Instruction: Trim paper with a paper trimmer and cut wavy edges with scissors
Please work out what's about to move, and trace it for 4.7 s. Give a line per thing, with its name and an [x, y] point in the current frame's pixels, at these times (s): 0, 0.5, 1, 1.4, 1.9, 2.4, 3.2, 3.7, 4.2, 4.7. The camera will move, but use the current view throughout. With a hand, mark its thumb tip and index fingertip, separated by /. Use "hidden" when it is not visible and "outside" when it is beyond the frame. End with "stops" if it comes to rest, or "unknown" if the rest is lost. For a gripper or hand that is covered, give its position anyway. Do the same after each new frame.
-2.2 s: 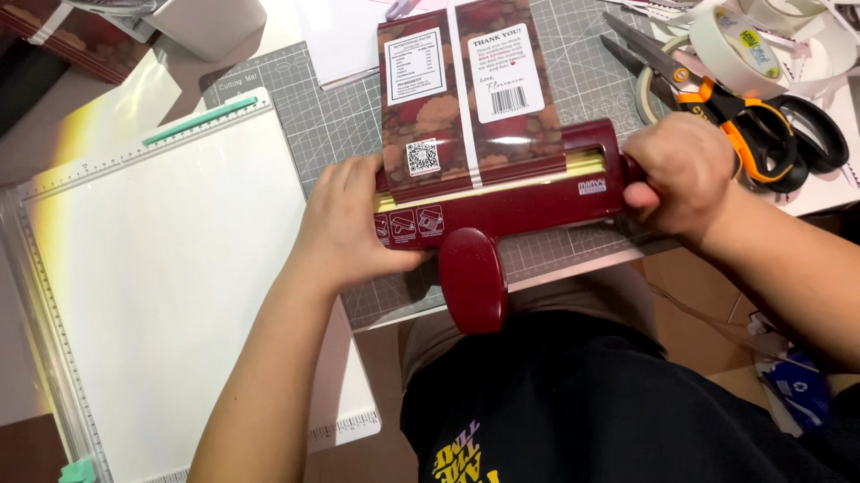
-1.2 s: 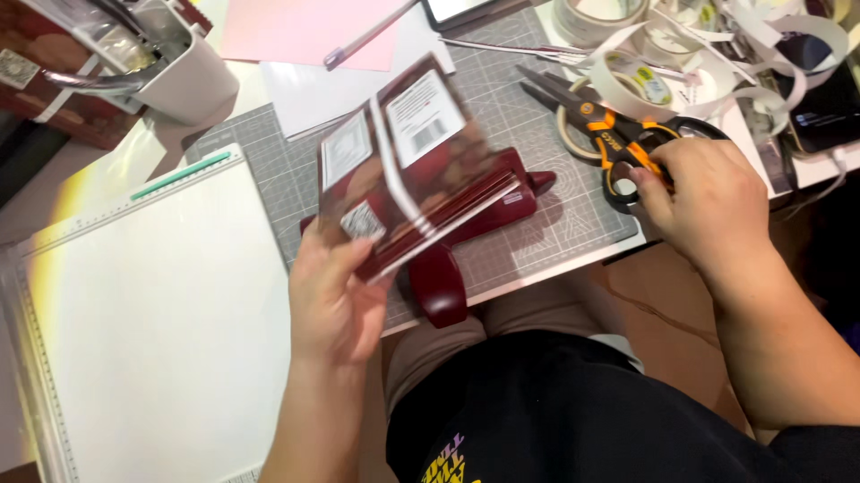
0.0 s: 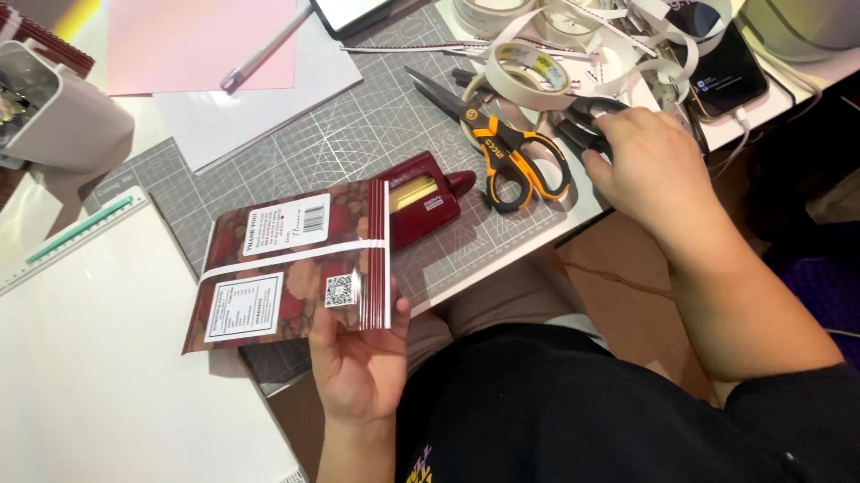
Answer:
maroon printed paper pouch: [296, 264] [287, 260] [297, 249] [271, 240] [321, 205] [299, 212] [299, 209] [304, 218] stops
black pinking shears: [558, 118] [579, 86] [670, 15] [441, 259] [456, 330] [445, 314] [454, 312] [451, 314] [449, 312] [452, 306]
tape roll with yellow-green core label: [528, 74] [519, 63] [493, 37] [472, 68] stops
left hand: [325, 310]/[337, 267] [334, 316]/[338, 284] [351, 290]/[364, 255] [310, 290]/[332, 209] [374, 241]/[443, 268] [369, 247]/[393, 220] [379, 232]/[361, 201] [393, 233]/[380, 210] [392, 232]/[387, 217] [397, 229]/[398, 223]
right hand: [590, 154]/[599, 119] [591, 133]/[623, 93] [666, 66]/outside [510, 289]/[483, 288] [475, 400]/[444, 378] [464, 370]/[459, 339] [511, 390]/[448, 335] [506, 396]/[447, 337] [499, 390]/[453, 338] [483, 383]/[467, 341]

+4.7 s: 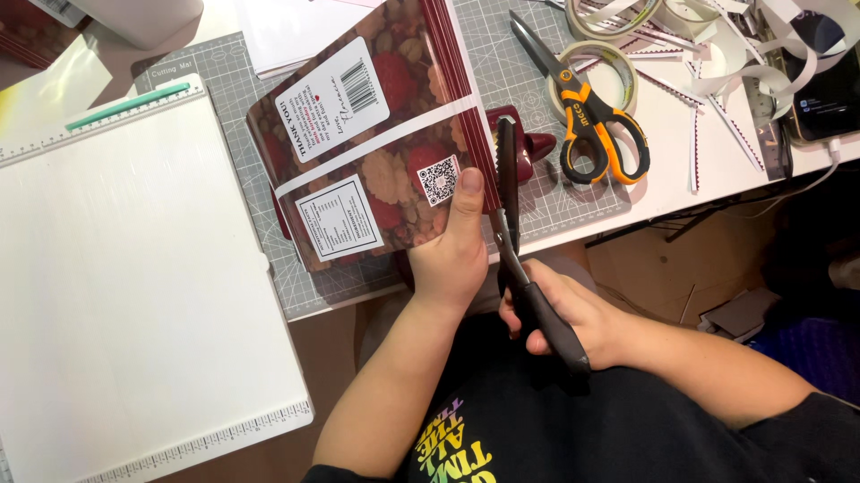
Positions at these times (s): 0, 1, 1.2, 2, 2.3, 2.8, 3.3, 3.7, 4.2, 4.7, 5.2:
maroon printed paper pouch: [376, 142] [372, 146] [373, 149] [406, 192] [415, 192] [435, 217] stops
black pinking shears: [513, 262] [517, 257] [518, 256] [535, 260] [547, 263] [555, 272] [549, 275] [547, 273] stops
left hand: [485, 166]/[474, 166] [490, 162]/[488, 185] [492, 162]/[491, 187] [438, 112]/[412, 124] [457, 118]/[411, 129] [466, 145]/[434, 150] [460, 151]/[416, 161] [460, 153]/[422, 165] [462, 150]/[430, 162] stops
right hand: [527, 346]/[508, 306] [510, 325]/[519, 303] [510, 328]/[519, 311] [549, 340]/[548, 309] [587, 347]/[525, 299] [592, 359]/[527, 313] [587, 351]/[524, 308] [578, 341]/[524, 305] [572, 338]/[524, 305] [563, 341]/[537, 314] [558, 338]/[541, 313]

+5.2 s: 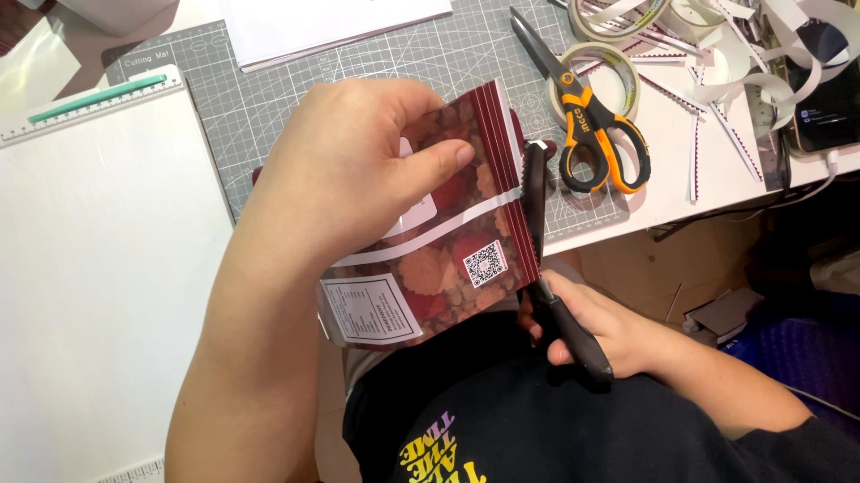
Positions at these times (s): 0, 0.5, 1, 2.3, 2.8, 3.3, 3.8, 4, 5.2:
maroon printed paper pouch: [427, 231] [427, 234] [433, 232] [466, 274] [476, 280] [479, 283] [477, 280] [480, 279] [349, 66]
black pinking shears: [540, 282] [540, 280] [540, 279] [562, 281] [572, 287] [569, 289] [569, 287] [569, 286] [705, 102]
left hand: [460, 151]/[428, 168] [465, 151]/[442, 165] [469, 151]/[445, 167] [523, 179]/[477, 203] [537, 189]/[493, 208] [539, 187]/[502, 206] [541, 183]/[508, 202] [543, 181]/[508, 200] [243, 51]/[221, 9]
right hand: [556, 355]/[537, 324] [548, 350]/[539, 326] [542, 345]/[540, 323] [581, 356]/[527, 315] [598, 368]/[547, 341] [585, 368]/[538, 291] [579, 363]/[532, 314] [579, 357]/[527, 315] [630, 256]/[594, 169]

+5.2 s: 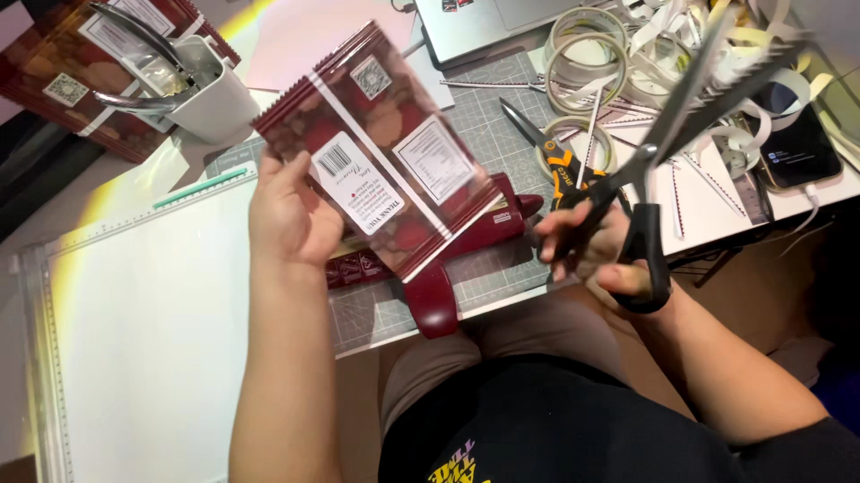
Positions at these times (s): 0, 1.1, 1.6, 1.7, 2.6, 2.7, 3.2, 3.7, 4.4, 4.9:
maroon printed paper pouch: [379, 154] [422, 248] [366, 228] [369, 228] [382, 222] [379, 223] [384, 217] [384, 221] [417, 236] [404, 237]
black pinking shears: [645, 158] [595, 148] [515, 314] [512, 314] [518, 312] [518, 313] [524, 306] [529, 312] [547, 308] [547, 308]
left hand: [307, 152]/[295, 128] [478, 302]/[461, 247] [420, 265]/[385, 218] [424, 264]/[387, 215] [437, 262]/[414, 219] [437, 263]/[407, 215] [443, 261]/[432, 220] [452, 258]/[440, 221] [476, 289]/[497, 264] [479, 284]/[443, 227]
right hand: [606, 282]/[573, 215] [580, 261]/[538, 206] [566, 407]/[497, 352] [558, 405]/[494, 354] [540, 390]/[521, 356] [538, 390]/[523, 355] [528, 380]/[538, 354] [548, 394]/[509, 350] [561, 383]/[509, 343] [566, 386]/[508, 348]

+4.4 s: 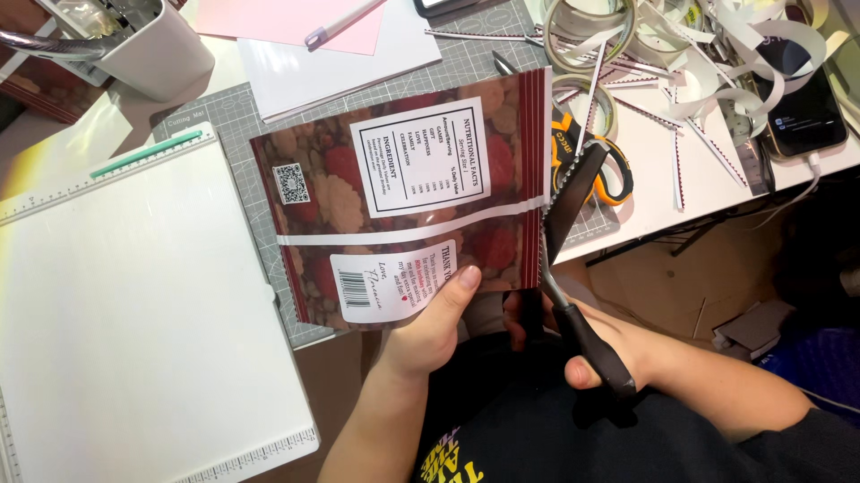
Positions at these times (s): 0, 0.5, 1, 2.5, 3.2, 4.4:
maroon printed paper pouch: [406, 208] [391, 210] [402, 209] [409, 224] [416, 226] [418, 221]
left hand: [476, 269]/[498, 240] [478, 263]/[437, 197] [478, 262]/[437, 197] [484, 275]/[452, 219] [486, 277]/[457, 225] [487, 269]/[472, 220]
right hand: [574, 375]/[507, 325] [577, 377]/[507, 332] [591, 378]/[512, 333] [583, 371]/[540, 344] [573, 371]/[542, 337] [546, 344]/[549, 349]

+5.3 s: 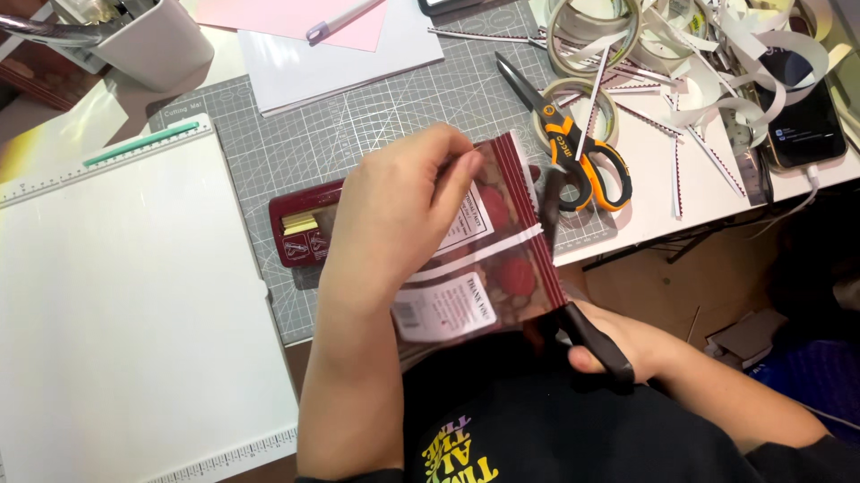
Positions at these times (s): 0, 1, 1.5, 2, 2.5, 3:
maroon printed paper pouch: [464, 248] [464, 285] stops
left hand: [474, 158]/[469, 169] [497, 195]/[484, 197] [494, 192]/[484, 196] [495, 192]/[486, 199] [491, 187]/[479, 194] [495, 186]/[482, 188]
right hand: [575, 356]/[540, 346] [580, 363]/[531, 341] [580, 364]/[537, 339] [579, 367]/[531, 331] [571, 363]/[519, 304] [567, 356]/[527, 312]

